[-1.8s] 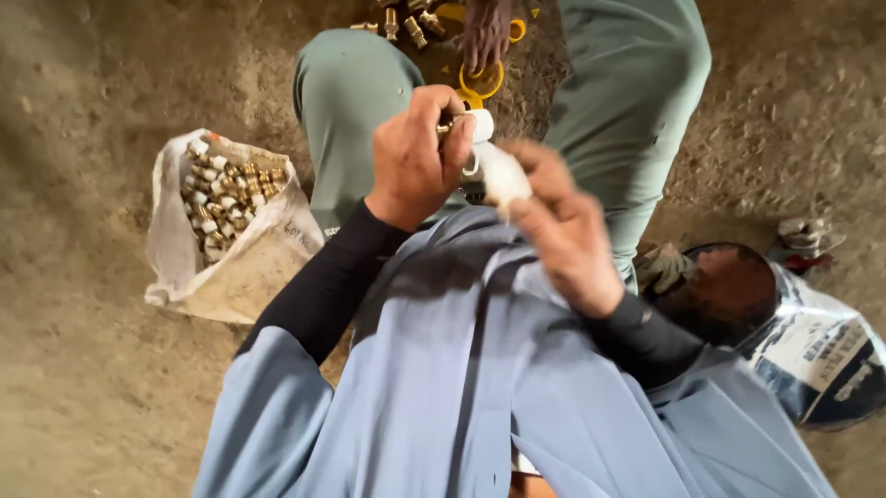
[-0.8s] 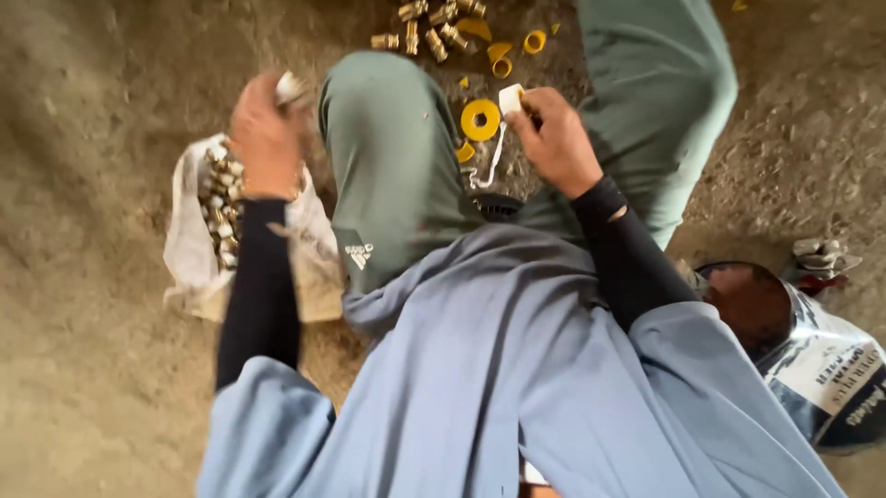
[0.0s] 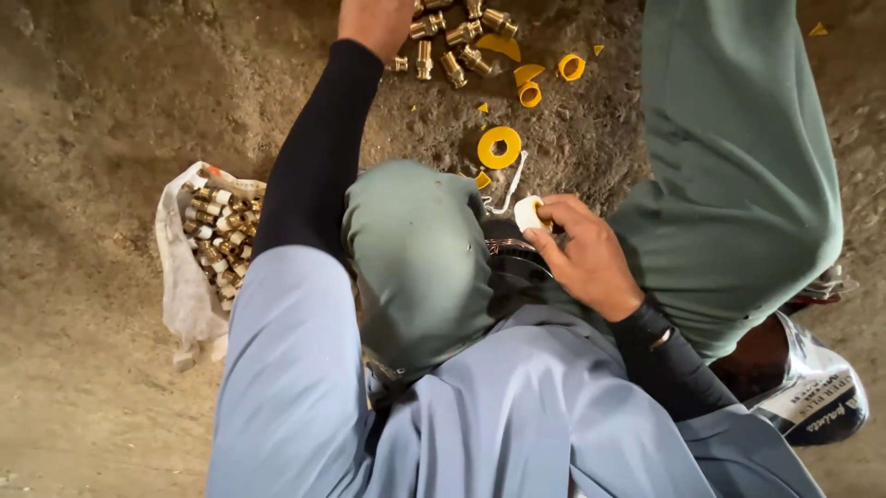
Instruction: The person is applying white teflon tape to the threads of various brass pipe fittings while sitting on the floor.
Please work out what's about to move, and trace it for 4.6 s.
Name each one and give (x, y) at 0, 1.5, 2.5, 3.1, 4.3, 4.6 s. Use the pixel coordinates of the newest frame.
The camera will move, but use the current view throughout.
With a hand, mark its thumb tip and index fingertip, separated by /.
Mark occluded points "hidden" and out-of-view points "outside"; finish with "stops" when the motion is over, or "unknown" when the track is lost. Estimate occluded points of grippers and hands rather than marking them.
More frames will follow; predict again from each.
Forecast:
white teflon tape roll: (530, 214) (570, 248) (616, 282) (580, 246) (533, 210) (535, 206)
brass pipe fitting: hidden (584, 329) (575, 339) (565, 302) hidden hidden
brass pipe fitting: (396, 64) (396, 64) (396, 64) (396, 64) (396, 64) (432, 114)
left hand: (393, 4)/(391, 12) (582, 340)/(584, 313) (581, 329)/(574, 318) (575, 314)/(573, 282) (387, 117)/(374, 80) (395, 94)/(394, 86)
right hand: (529, 233)/(538, 217) (590, 289)/(558, 276) (635, 312)/(596, 285) (566, 290)/(564, 267) (536, 227)/(545, 214) (536, 223)/(542, 209)

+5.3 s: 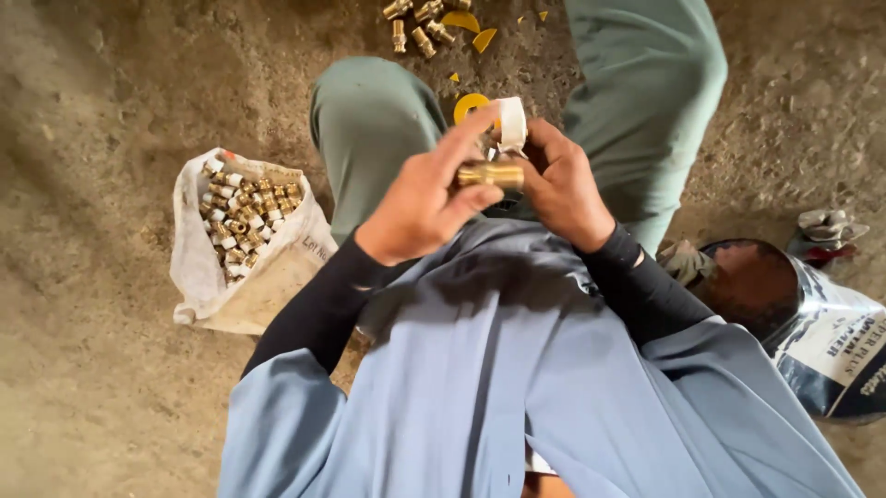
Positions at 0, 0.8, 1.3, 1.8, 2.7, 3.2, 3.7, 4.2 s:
white teflon tape roll: (509, 123) (538, 94) (504, 203) (549, 188) (517, 131) (501, 102) (472, 127) (477, 114)
brass pipe fitting: (490, 174) (510, 203) (492, 156) (488, 156) (499, 168) (284, 93) hidden hidden
brass pipe fitting: (399, 36) (399, 36) (399, 36) (399, 36) (399, 36) (399, 36) (399, 36) (378, 21)
left hand: (491, 189)/(482, 108) (528, 223)/(526, 184) (506, 160)/(495, 144) (500, 164)/(487, 148) (495, 188)/(513, 148) (299, 120)/(275, 95) (369, 108)/(355, 77) (388, 67)/(391, 49)
right hand: (507, 156)/(504, 137) (568, 143)/(544, 148) (529, 205)/(507, 209) (549, 195)/(525, 170) (527, 158)/(526, 145) (506, 106)/(517, 102) (473, 136)/(479, 124) (477, 127)/(483, 116)

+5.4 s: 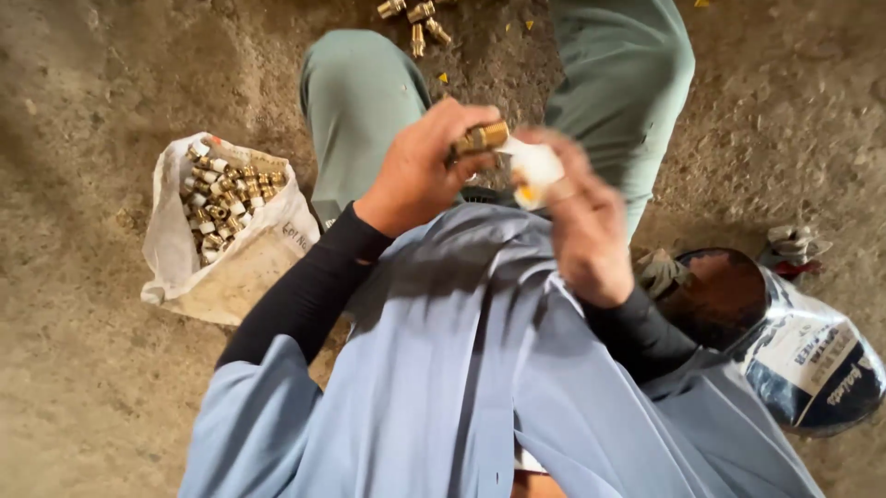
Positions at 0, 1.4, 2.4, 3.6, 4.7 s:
white teflon tape roll: (534, 173) (476, 186) (512, 60) (468, 118) (493, 97)
brass pipe fitting: (480, 138) (460, 132) (451, 152) hidden hidden
brass pipe fitting: (392, 7) (392, 7) (392, 7) (392, 7) (461, 119)
left hand: (493, 163)/(493, 119) (470, 133)/(452, 117) (432, 175)/(432, 142) (377, 53)/(374, 44) (481, 145)/(474, 86)
right hand: (539, 173)/(512, 143) (495, 200)/(480, 183) (509, 78)/(521, 76) (470, 138)/(475, 122) (487, 139)/(482, 120)

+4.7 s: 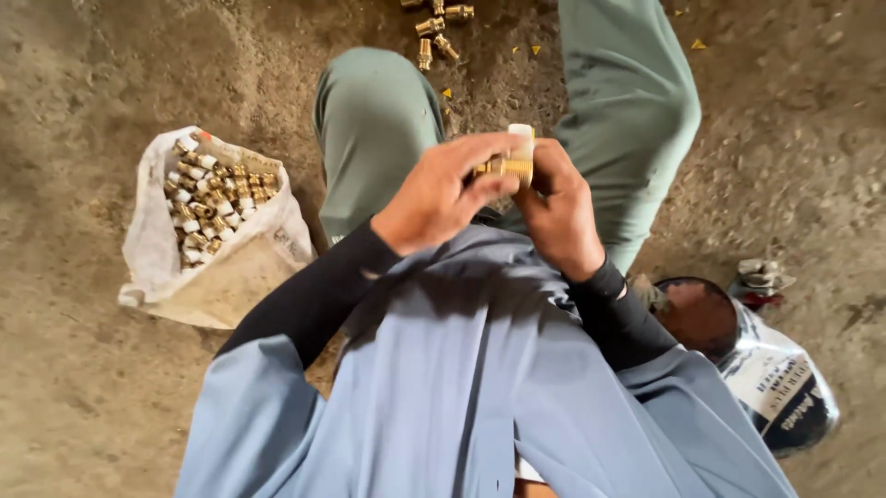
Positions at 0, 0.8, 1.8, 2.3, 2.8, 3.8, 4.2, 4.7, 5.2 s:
white teflon tape roll: (521, 140) (557, 141) (502, 174) (494, 127) (514, 88) (495, 130) (495, 117) (506, 210) (556, 207)
brass pipe fitting: (504, 169) (497, 185) (468, 150) (482, 169) (309, 93) hidden hidden hidden hidden
brass pipe fitting: (425, 54) hidden hidden hidden hidden (390, 39) (252, 34) (484, 158) (517, 168)
left hand: (510, 190)/(511, 131) (494, 186)/(477, 162) (476, 150)/(454, 131) (472, 188)/(480, 140) (308, 133)/(298, 103) (396, 54)/(395, 45) (234, 35)/(278, 19) (494, 178)/(494, 143) (512, 181)/(507, 152)
right hand: (508, 179)/(506, 160) (542, 198)/(551, 166) (501, 178)/(491, 149) (505, 152)/(495, 133) (512, 102)/(519, 95) (496, 149)/(502, 135) (492, 143)/(484, 127) (513, 224)/(498, 212) (556, 207)/(535, 182)

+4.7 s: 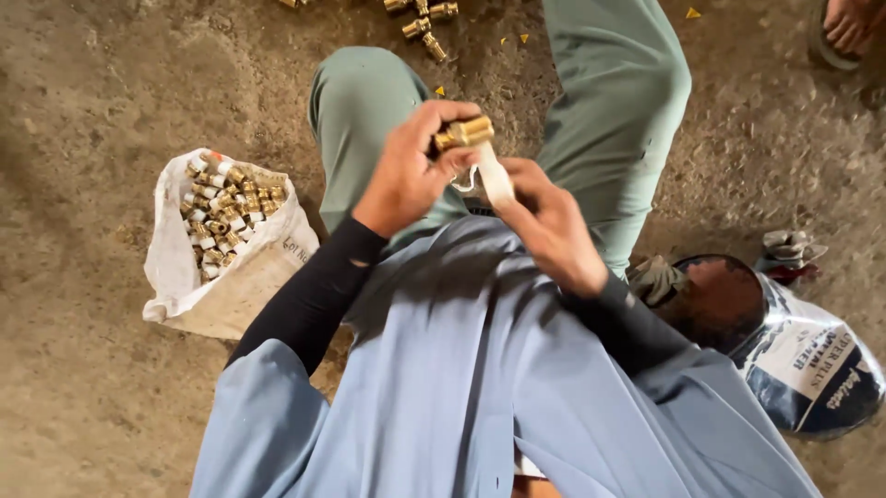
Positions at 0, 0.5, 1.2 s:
white teflon tape roll: (498, 187) (547, 177) (542, 158)
brass pipe fitting: (464, 134) (492, 140) (491, 115)
left hand: (481, 154)/(477, 117) (500, 155)/(489, 125) (498, 119)/(484, 102)
right hand: (507, 200)/(491, 189) (545, 178)/(523, 153) (544, 163)/(526, 135)

